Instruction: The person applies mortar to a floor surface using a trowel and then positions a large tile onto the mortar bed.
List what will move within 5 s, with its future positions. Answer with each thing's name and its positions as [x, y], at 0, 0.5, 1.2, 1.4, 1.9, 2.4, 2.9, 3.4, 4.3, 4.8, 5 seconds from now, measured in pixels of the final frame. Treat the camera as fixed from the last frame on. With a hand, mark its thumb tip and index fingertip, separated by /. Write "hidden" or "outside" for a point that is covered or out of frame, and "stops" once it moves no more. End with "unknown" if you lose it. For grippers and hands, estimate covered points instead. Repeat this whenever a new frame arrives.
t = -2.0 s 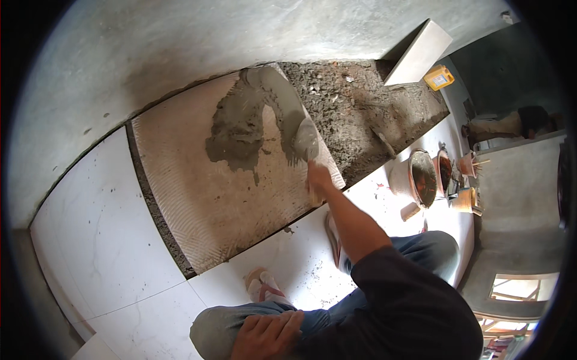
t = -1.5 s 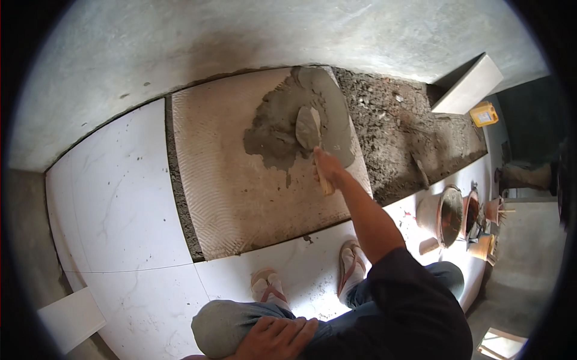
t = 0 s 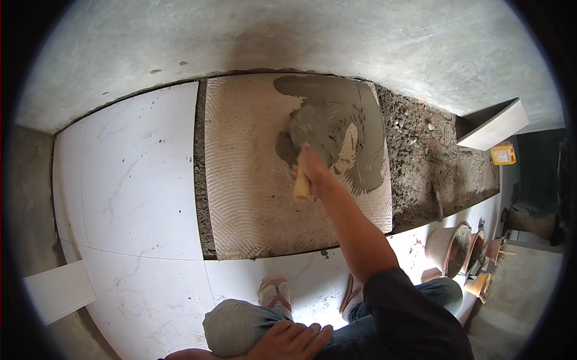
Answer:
steel trowel with wooden handle: [305, 139] [334, 119] [307, 109] [275, 103] [345, 112] [232, 106] [223, 109] [288, 175] [245, 118] [245, 147] [252, 175]
left hand: [316, 349]/[327, 326] [315, 350]/[327, 326] [320, 351]/[328, 325] [317, 349]/[323, 322] [312, 349]/[325, 325] [310, 356]/[315, 326] [304, 349]/[311, 322] [322, 351]/[329, 332] [321, 346]/[331, 328] [329, 347]/[336, 331] [334, 351]/[338, 337]
right hand: [308, 144]/[300, 160] [338, 129]/[350, 134] [307, 115]/[301, 130] [274, 110]/[272, 125] [338, 113]/[345, 126] [230, 117]/[234, 121] [224, 117]/[238, 126] [295, 195]/[298, 204] [250, 122]/[262, 130] [253, 154]/[271, 161] [264, 183]/[280, 180]

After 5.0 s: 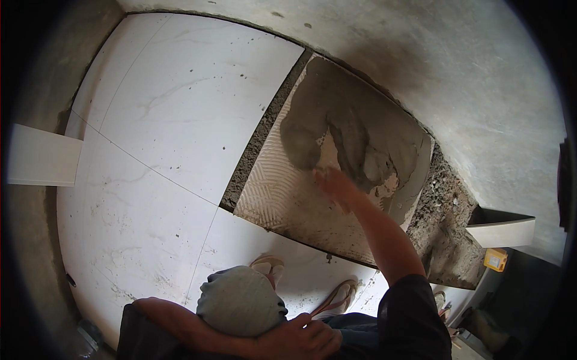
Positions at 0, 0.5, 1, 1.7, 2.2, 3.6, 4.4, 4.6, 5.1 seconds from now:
steel trowel with wooden handle: [307, 156] [335, 86] [312, 131] [313, 121] [303, 173] [286, 189] [294, 172] [282, 191] [277, 213]
left hand: [323, 348]/[332, 336] [303, 322]/[319, 314] [320, 342]/[332, 327] [310, 338]/[325, 328] [307, 353]/[329, 339] outside/[334, 353] outside/[331, 353] outside/[334, 352] outside/[335, 351]
right hand: [316, 168]/[326, 174] [344, 98]/[350, 116] [324, 143]/[334, 154] [324, 134]/[332, 149] [325, 186]/[336, 186] [306, 207]/[320, 203] [308, 193]/[323, 195] [299, 210]/[311, 211] [301, 223]/[315, 216]

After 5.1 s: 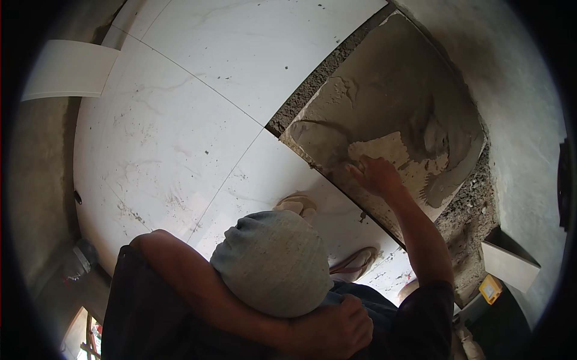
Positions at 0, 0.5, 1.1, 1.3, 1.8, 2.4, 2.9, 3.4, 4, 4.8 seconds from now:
steel trowel with wooden handle: [327, 151] [323, 149] [326, 139] [319, 144] [328, 134] [345, 159] [351, 164] [398, 155] [402, 163] [400, 164]
left hand: [352, 335]/[361, 322] [352, 336]/[363, 320] [350, 337]/[361, 324] [350, 335]/[359, 322] [348, 334]/[361, 321] [342, 340]/[365, 324] [335, 347]/[358, 333] [311, 199]/[300, 168] [355, 223]/[367, 199] [314, 247]/[319, 240]
right hand: [350, 169]/[365, 166] [345, 167]/[360, 165] [347, 166]/[362, 166] [338, 169]/[352, 169] [349, 160]/[363, 161] [364, 182]/[376, 178] [359, 194]/[371, 195] [390, 182]/[390, 193] [396, 193]/[395, 203] [399, 195]/[407, 197]

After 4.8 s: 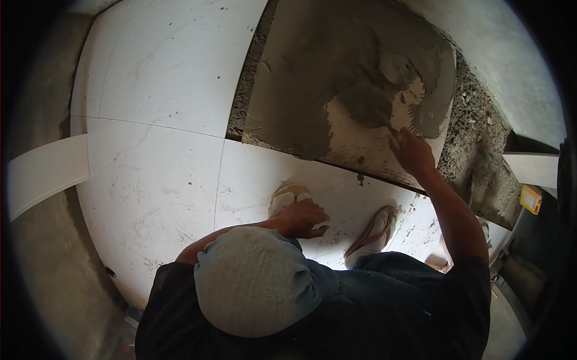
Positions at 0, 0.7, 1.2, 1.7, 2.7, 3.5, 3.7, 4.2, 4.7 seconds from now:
steel trowel with wooden handle: [372, 110] [352, 138] [369, 106] [351, 143] [342, 96] [337, 11] [318, 11] [332, 3] [380, 28]
left hand: [324, 230]/[326, 221] [321, 229]/[323, 222] [321, 229]/[321, 222] [320, 229]/[320, 223] [319, 230]/[317, 228] stops
right hand: [386, 142]/[397, 140] [378, 154]/[388, 151] [391, 119]/[399, 138] [376, 157]/[388, 155] [368, 111]/[382, 110] [340, 16]/[345, 37] [326, 14]/[335, 34] [341, 10]/[354, 30] [389, 33]/[396, 47]

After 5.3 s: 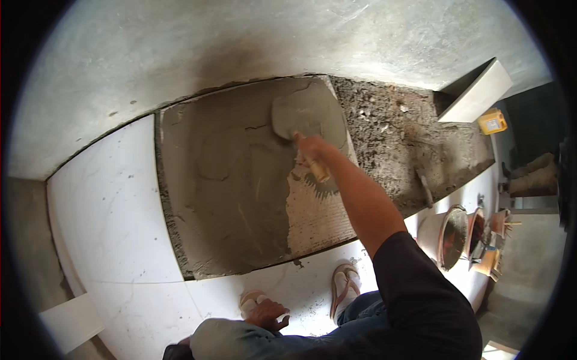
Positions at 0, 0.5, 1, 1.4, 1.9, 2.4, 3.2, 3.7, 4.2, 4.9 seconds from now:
steel trowel with wooden handle: [288, 124] [277, 154] [252, 170] [287, 186] [327, 167] [218, 155] [246, 204] [248, 165] [311, 207] [332, 209]
left hand: [287, 317]/[287, 313] [188, 350]/[204, 337] outside/[193, 359] outside/[195, 359] outside/[196, 359] outside/[201, 358] outside outside/[197, 357] outside outside
right hand: [295, 131]/[301, 150] [286, 159]/[298, 162] [261, 183]/[272, 195] [290, 204]/[297, 223] [329, 182]/[332, 199] [229, 158]/[238, 171] [246, 231]/[258, 228] [245, 172]/[256, 174] [320, 225]/[310, 235] [326, 231]/[329, 237]

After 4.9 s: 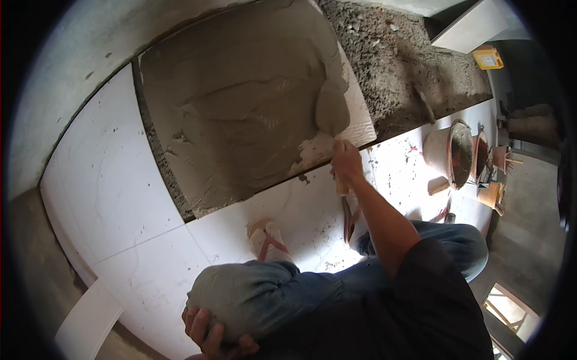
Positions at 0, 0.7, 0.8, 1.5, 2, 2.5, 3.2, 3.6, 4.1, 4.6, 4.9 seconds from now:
steel trowel with wooden handle: [334, 118] [312, 15] [309, 19] [345, 69] [355, 78] [341, 75] [351, 40] [329, 17] [339, 10] [321, 32] [357, 113]
left hand: [242, 335]/[210, 317] [263, 327]/[220, 313] [275, 328]/[229, 319] [307, 338]/[285, 348] [302, 353]/outside [316, 331]/[253, 336] [306, 324]/[251, 325] [289, 316]/[237, 315] [275, 318]/[228, 315] [266, 340]/[226, 332] [247, 346]/[208, 335]
right hand: [330, 141]/[333, 149] [328, 20]/[332, 23] [327, 24]/[329, 25] [368, 76]/[369, 73] [376, 84]/[376, 81] [366, 82]/[365, 85] [364, 47]/[365, 49] [345, 23]/[348, 26] [351, 16]/[358, 25] [340, 36]/[350, 43] [379, 119]/[383, 120]

